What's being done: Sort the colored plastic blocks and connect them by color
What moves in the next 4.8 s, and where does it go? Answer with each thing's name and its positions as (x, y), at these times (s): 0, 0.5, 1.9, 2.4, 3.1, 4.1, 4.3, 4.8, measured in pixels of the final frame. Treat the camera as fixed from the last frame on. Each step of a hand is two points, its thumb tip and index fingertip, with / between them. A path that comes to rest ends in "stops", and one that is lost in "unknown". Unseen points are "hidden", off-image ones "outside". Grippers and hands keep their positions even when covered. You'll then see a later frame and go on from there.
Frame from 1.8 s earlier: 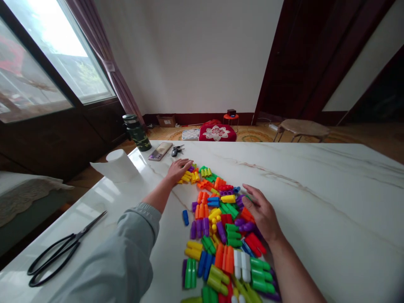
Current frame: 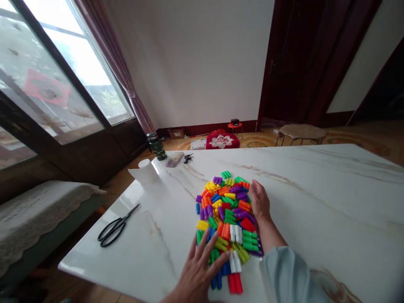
purple plastic block: hidden hidden hidden hidden hidden (214, 190) (212, 188) (222, 196)
blue plastic block: hidden hidden hidden hidden (234, 194) (238, 189) (223, 202) (221, 203)
left hand: (222, 299)/(229, 256) (231, 274)/(226, 236) (210, 193)/(208, 184) (204, 186)/(206, 182) (220, 199)/(222, 193) (213, 193)/(212, 190) (213, 192)/(210, 189) (220, 200)/(219, 195)
right hand: (252, 185)/(252, 180) (260, 207)/(260, 197) (243, 179)/(241, 177) (235, 192)/(234, 185) (235, 198)/(233, 191) (236, 190)/(235, 187) (225, 202)/(225, 200) (224, 200)/(224, 197)

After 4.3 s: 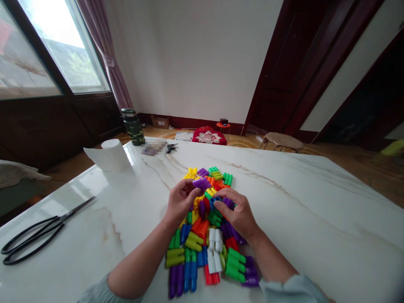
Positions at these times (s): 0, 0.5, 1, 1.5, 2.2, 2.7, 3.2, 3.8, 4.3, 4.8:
purple plastic block: (201, 183) (212, 195) (241, 181) stops
blue plastic block: (215, 203) (213, 205) (206, 205) stops
purple plastic block: (228, 203) (228, 203) (228, 203) (228, 203) (228, 203) (228, 201) (220, 193) (258, 185) (251, 185) (251, 180)
left hand: (202, 188)/(197, 184) (210, 199)/(208, 194) (214, 210)/(214, 197) (214, 212)/(215, 200) (210, 209)/(215, 204) (211, 209)/(215, 203) (210, 208)/(213, 194) (210, 208)/(214, 196) stops
right hand: (216, 202)/(215, 200) (215, 200)/(215, 196) (245, 182)/(241, 178) (245, 183)/(244, 176) (237, 183)/(234, 179) (234, 205)/(221, 198) (215, 196)/(216, 190) (260, 186)/(259, 183) (252, 187)/(253, 182) (253, 181)/(251, 177)

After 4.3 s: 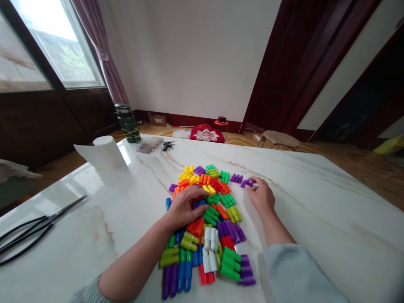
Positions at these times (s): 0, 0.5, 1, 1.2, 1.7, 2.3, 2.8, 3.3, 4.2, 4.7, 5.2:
purple plastic block: (247, 183) (247, 178) (246, 179) (244, 178) stops
purple plastic block: (199, 170) (199, 170) (199, 170) (199, 170) (199, 170) (199, 170) (199, 170) (199, 170) (205, 162) (235, 182) (234, 178)
right hand: (249, 185)/(250, 180) (250, 179)/(248, 175) (242, 181)/(243, 171) (240, 179)/(240, 173) (237, 176)/(238, 168) (239, 173)/(238, 170) (244, 178)/(244, 170) (245, 179)/(249, 169) (206, 164)/(205, 161) (240, 183)/(241, 182) (237, 180)/(238, 177)

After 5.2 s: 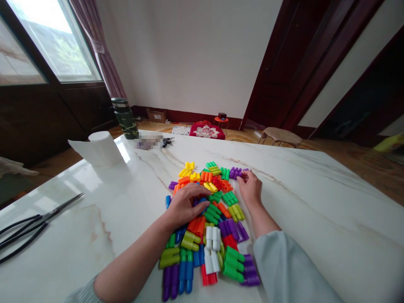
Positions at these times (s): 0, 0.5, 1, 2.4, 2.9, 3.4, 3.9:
purple plastic block: (225, 228) (225, 228) (225, 228) (223, 227) (209, 192) (202, 187) (219, 176)
left hand: (208, 202)/(213, 196) (208, 203)/(212, 196) (205, 195)/(207, 189) (202, 200)/(207, 199) (203, 199)/(206, 185) (200, 191)/(197, 189) (200, 192)/(198, 186)
right hand: (239, 177)/(239, 174) (239, 176)/(240, 173) (243, 176)/(245, 172) (230, 223)/(224, 221) (209, 183)/(213, 188) (203, 193)/(207, 182) (221, 177)/(224, 172)

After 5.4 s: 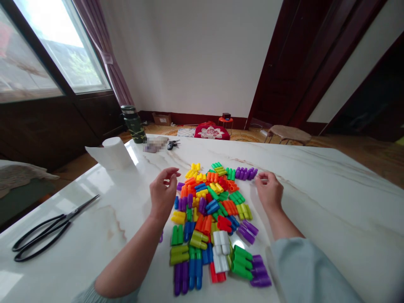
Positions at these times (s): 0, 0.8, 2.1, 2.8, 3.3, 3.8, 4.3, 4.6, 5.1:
purple plastic block: (181, 186) (184, 176) (261, 179) (261, 177) stops
purple plastic block: (185, 203) (185, 203) (185, 203) (185, 203) (186, 195) (187, 187) (203, 185) (205, 195) (211, 202)
left hand: (175, 177)/(180, 172) (182, 172)/(186, 172) (195, 182)/(194, 181) (194, 182)/(193, 182) (197, 196)/(188, 191) (193, 191)/(193, 188) (202, 185)/(199, 180) (207, 191)/(208, 191) (210, 194)/(210, 182)
right hand: (258, 177)/(259, 176) (258, 172)/(259, 172) (262, 183)/(262, 179) (258, 179)/(258, 176) (266, 182)/(266, 173) (267, 177)/(272, 170) (211, 192)/(205, 179) (210, 194)/(206, 192) (211, 202)/(200, 198)

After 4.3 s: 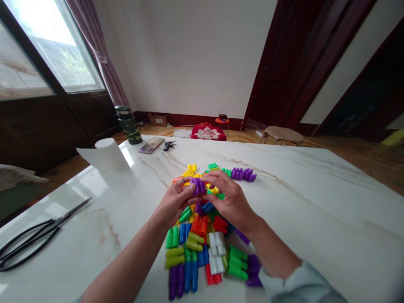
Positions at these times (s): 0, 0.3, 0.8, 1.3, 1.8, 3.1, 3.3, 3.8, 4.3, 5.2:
purple plastic block: (198, 186) (200, 196) (206, 203) (240, 185) (241, 178) stops
purple plastic block: (199, 207) (199, 207) (199, 207) (199, 207) (199, 207) (199, 207) (199, 207) (200, 202) (203, 189) (249, 181)
left hand: (197, 186)/(195, 181) (202, 192)/(204, 192) (205, 195)/(206, 183) (199, 185)/(199, 182) (196, 184)/(195, 180) (189, 182)/(187, 180) (200, 203)/(203, 196) (200, 204)/(204, 198) (196, 187)/(198, 190) (215, 217)/(216, 203)
right hand: (207, 193)/(200, 180) (205, 195)/(201, 193) (206, 203)/(195, 199) (238, 184)/(242, 184) (238, 181)/(244, 178) (240, 184)/(241, 182) (241, 183)/(241, 183) (242, 182)/(241, 184) (214, 188)/(213, 185) (253, 183)/(253, 181)

